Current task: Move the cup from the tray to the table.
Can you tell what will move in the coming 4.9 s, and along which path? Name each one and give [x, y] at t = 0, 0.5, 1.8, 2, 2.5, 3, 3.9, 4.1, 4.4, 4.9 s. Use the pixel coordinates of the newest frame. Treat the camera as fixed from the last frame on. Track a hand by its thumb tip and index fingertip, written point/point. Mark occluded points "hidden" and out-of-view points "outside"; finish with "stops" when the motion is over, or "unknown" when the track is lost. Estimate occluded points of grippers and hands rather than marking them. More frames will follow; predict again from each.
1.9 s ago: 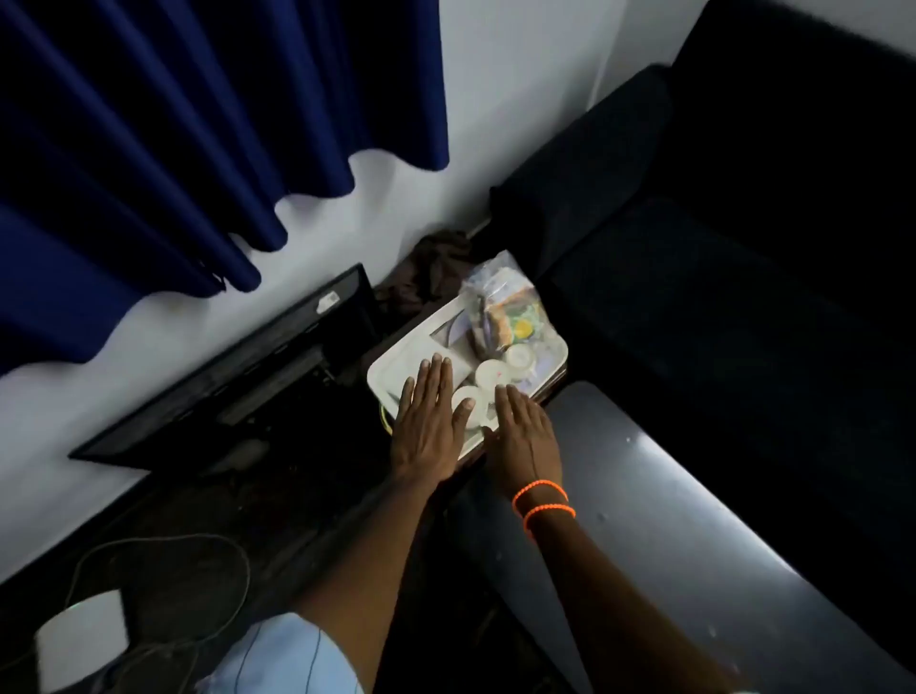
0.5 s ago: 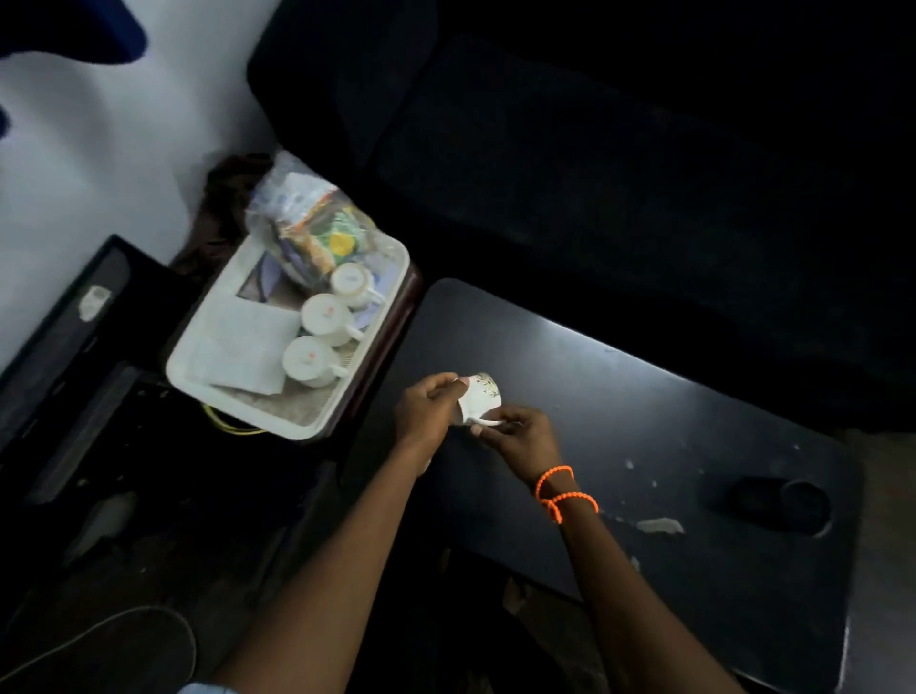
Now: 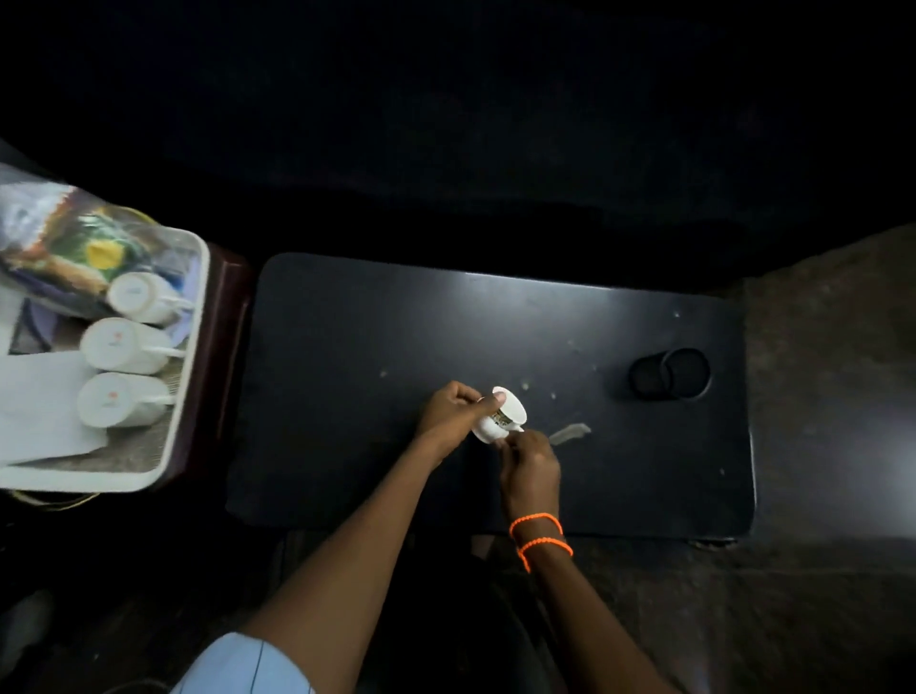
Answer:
small white patterned cup: [499, 415] [558, 469] [575, 487] stops
plain white mug: [120, 401] [120, 401] [120, 401] [120, 401] [130, 397] [182, 395] [468, 483] [478, 484] stops
left hand: [501, 400]/[482, 405] [543, 466]/[549, 453] [458, 399]/[451, 391] [329, 359]/[328, 359] [97, 384]/[116, 393] [148, 373]/[149, 386] [464, 434]/[460, 465] [473, 443]/[465, 470] [447, 417]/[436, 446] [213, 341]/[179, 330]
right hand: [506, 448]/[506, 446] [548, 505]/[563, 504] [464, 457]/[487, 439] [338, 416]/[347, 390] [161, 406]/[167, 397] [200, 396]/[190, 390] [462, 529]/[470, 520] [469, 529]/[481, 522] [491, 537]/[498, 511] [275, 403]/[267, 388]

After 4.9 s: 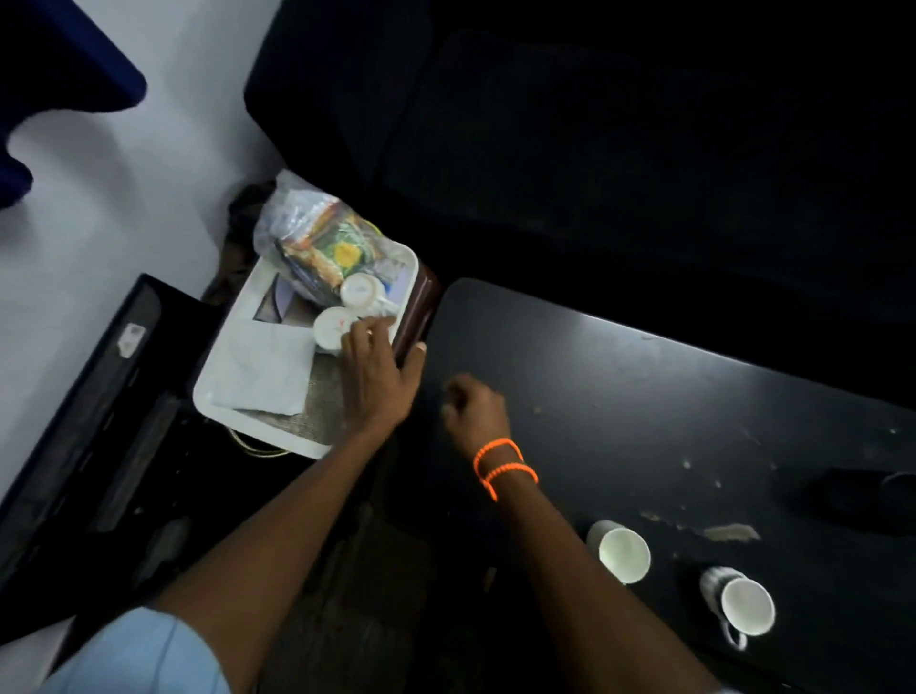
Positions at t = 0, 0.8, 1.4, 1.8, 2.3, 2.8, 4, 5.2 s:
plain white mug: [336, 329] [349, 344] [590, 363] [715, 448] [745, 473] [736, 472] stops
small white cup: [362, 293] [362, 293] [362, 293] [362, 293] [362, 293] [362, 293] [366, 297] [613, 413]
left hand: [416, 345]/[390, 329] [332, 316]/[323, 331] [587, 393]/[572, 349] [671, 491]/[699, 429] [695, 518]/[721, 461] [604, 415]/[606, 383] [315, 284]/[337, 299] [611, 446]/[608, 400]
right hand: [452, 414]/[446, 398] [382, 336]/[379, 360] [598, 311]/[581, 340] [690, 451]/[711, 429] [716, 475]/[749, 458] [651, 395]/[688, 379] [384, 269]/[381, 296] [658, 383]/[617, 413]

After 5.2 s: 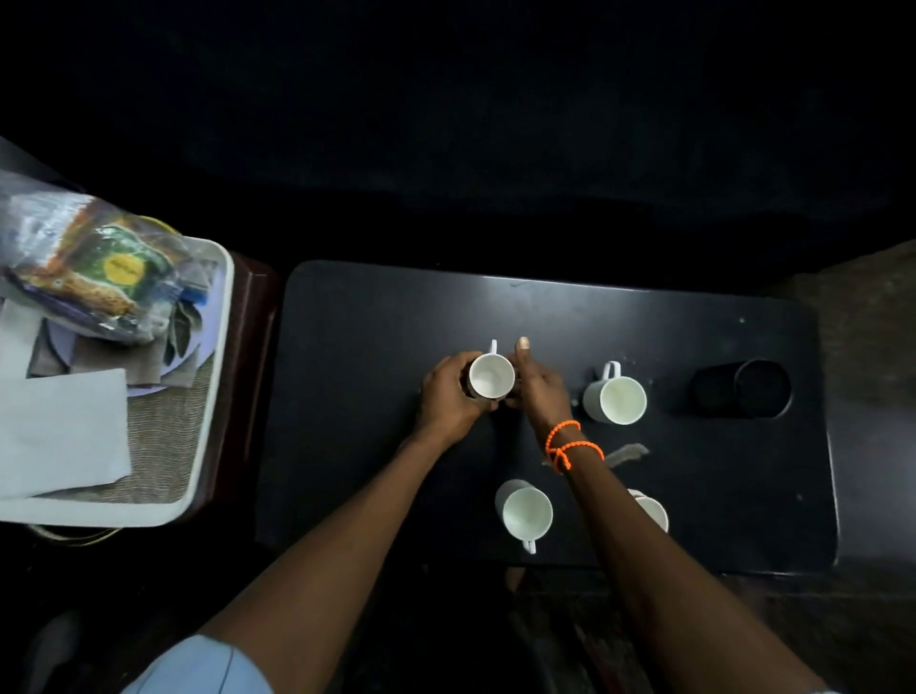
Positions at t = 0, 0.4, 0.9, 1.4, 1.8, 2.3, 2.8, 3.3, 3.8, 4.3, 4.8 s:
small white patterned cup: [648, 511] [648, 511] [635, 510] [632, 514] [621, 519] [591, 522] [590, 525] stops
plain white mug: [524, 509] [524, 509] [530, 507] [527, 508] [518, 514] [506, 518] stops
plain white mug: [615, 399] [615, 399] [615, 399] [615, 399] [615, 399] [615, 399] [615, 399] [615, 399] [615, 395] [604, 422] [606, 425]
small white cup: [491, 375] [503, 386] [504, 386] [504, 386] [504, 386] [504, 386] [504, 386] [504, 386] [510, 383] [521, 416] [521, 418]
left hand: [495, 410]/[484, 363] [493, 422]/[484, 372] [573, 535]/[526, 472] [551, 542]/[522, 483] [538, 553]/[523, 495] [528, 560]/[515, 501] [527, 561]/[515, 501] [544, 474]/[489, 433] [525, 406]/[504, 357] [536, 440]/[515, 398] [536, 443]/[515, 400]
right hand: [521, 336]/[495, 373] [543, 364]/[520, 388] [598, 512]/[638, 488] [618, 532]/[647, 497] [608, 538]/[636, 504] [581, 542]/[607, 512] [581, 549]/[611, 511] [597, 470]/[639, 451] [595, 401]/[633, 381] [588, 433]/[624, 407] [587, 444]/[627, 411]

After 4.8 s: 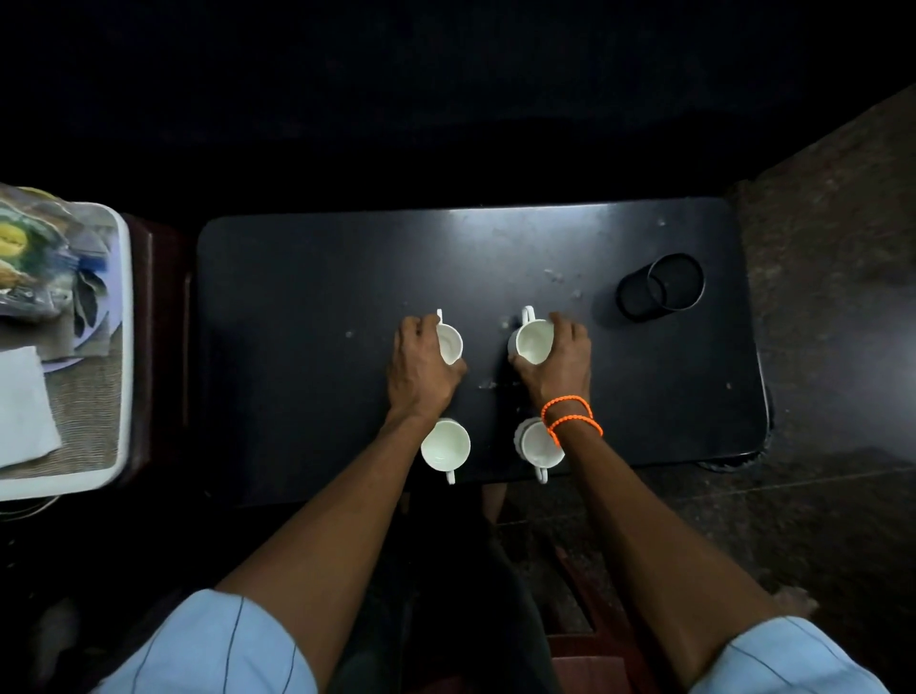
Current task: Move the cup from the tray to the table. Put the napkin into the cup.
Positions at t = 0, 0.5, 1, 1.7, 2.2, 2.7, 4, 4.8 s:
white paper napkin: [26, 406] [26, 406] [26, 406] [7, 412] [42, 351] [231, 270] [712, 297] [687, 274]
left hand: [461, 364]/[436, 326] [387, 329]/[351, 308] [85, 384]/[54, 380] [54, 435]/[10, 422] outside [196, 268]/[185, 247] [722, 333]/[729, 311] [683, 287]/[676, 289]
right hand: [512, 359]/[548, 323] [441, 311]/[467, 269] [133, 372]/[129, 335] outside [19, 354]/[35, 336] [242, 245]/[234, 242] [761, 306]/[731, 270] [716, 260]/[721, 244]

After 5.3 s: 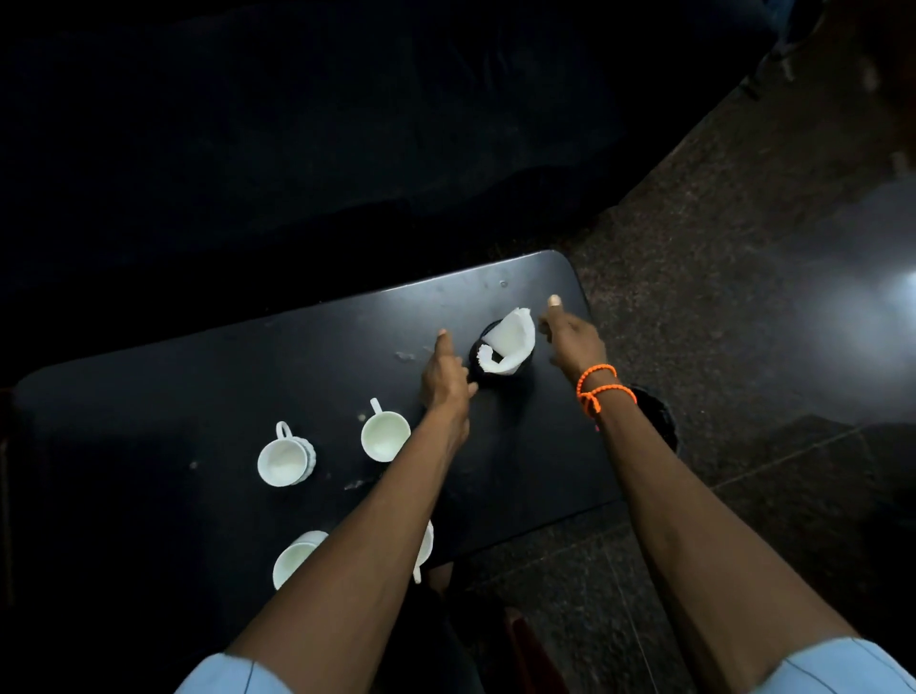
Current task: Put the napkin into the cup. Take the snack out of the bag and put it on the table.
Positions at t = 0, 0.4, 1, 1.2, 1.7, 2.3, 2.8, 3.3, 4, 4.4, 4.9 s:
white paper napkin: [508, 342] [518, 367] [519, 453] [521, 464] stops
black mesh cup: [498, 358] [511, 378] [513, 454] stops
clear zip bag of snacks: outside outside outside outside outside outside outside outside outside outside [77, 394]
green snack packet: outside outside outside outside outside outside outside outside outside outside [47, 435]
left hand: [445, 334]/[468, 350] [466, 331]/[498, 365] [472, 408]/[497, 441] [477, 418]/[501, 448] [473, 428]/[486, 442] [186, 398]/[263, 407] outside outside outside outside outside
right hand: [552, 297]/[535, 332] [563, 345]/[525, 359] [573, 438]/[530, 439] [575, 449]/[532, 448] [583, 459]/[552, 455] [280, 368]/[309, 347] outside outside outside outside [30, 395]/[11, 368]

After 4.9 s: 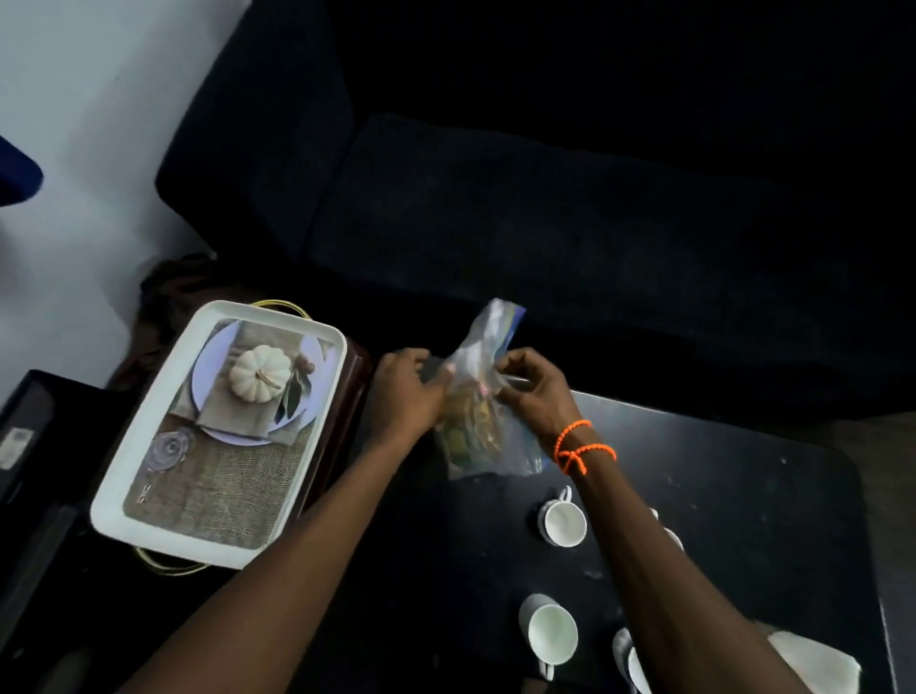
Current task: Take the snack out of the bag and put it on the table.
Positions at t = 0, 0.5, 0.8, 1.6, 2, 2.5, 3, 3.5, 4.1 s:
clear zip bag of snacks: [482, 398] [484, 403] [482, 391] [476, 396] [490, 404] [478, 398] [469, 398] [484, 401] [506, 409]
green snack packet: [469, 422] hidden hidden [471, 420] [465, 415] [509, 390] [653, 397] [525, 437] [525, 437]
left hand: [452, 368]/[432, 363] [474, 372]/[482, 383] [465, 344]/[472, 367] [414, 357]/[419, 347] [437, 380]/[439, 368] [425, 360]/[431, 355] [396, 352]/[400, 353] [419, 358]/[427, 356] [446, 383]/[450, 378]
right hand: [492, 394]/[496, 372] [484, 396]/[492, 375] [501, 378]/[497, 373] [555, 362]/[557, 352] [459, 420]/[480, 402] [522, 387]/[525, 375] [674, 407]/[696, 397] [548, 444]/[553, 432] [444, 389]/[476, 367]

